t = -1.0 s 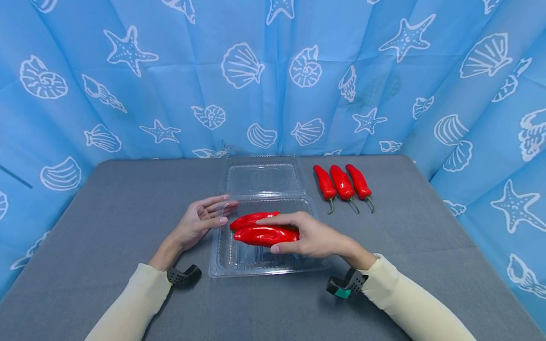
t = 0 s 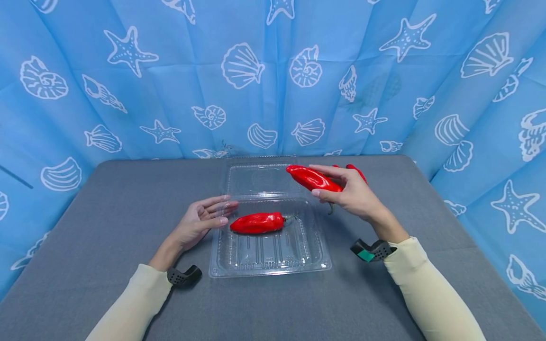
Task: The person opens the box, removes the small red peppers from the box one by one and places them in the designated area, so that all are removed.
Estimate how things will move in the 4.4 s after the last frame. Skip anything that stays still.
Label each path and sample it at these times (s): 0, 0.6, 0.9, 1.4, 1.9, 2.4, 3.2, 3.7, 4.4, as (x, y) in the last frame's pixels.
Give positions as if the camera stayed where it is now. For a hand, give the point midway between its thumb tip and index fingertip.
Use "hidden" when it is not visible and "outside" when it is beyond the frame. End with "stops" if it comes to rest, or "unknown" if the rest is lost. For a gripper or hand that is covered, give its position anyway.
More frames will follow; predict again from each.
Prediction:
red pepper: (313, 180) (348, 162) (361, 160) (379, 168) (376, 175) (374, 176) stops
right hand: (318, 181) (352, 159) (367, 157) (382, 165) (379, 174) (378, 175) (372, 164) (351, 163) (309, 184)

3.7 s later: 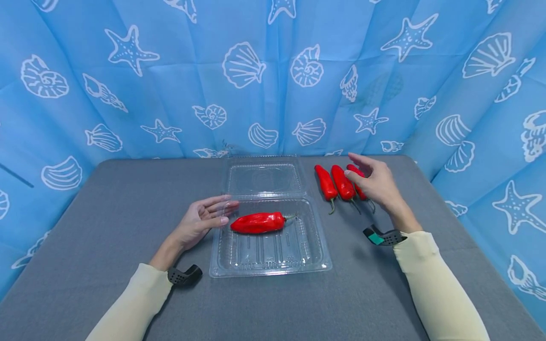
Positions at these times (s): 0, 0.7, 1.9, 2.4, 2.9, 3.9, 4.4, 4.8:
red pepper: (258, 223) (258, 223) (257, 224) (266, 250) (267, 243) (295, 192) (330, 167) (356, 158)
right hand: (352, 163) (310, 184) (271, 234) (271, 247) (269, 243) (298, 194) (334, 166) (361, 155)

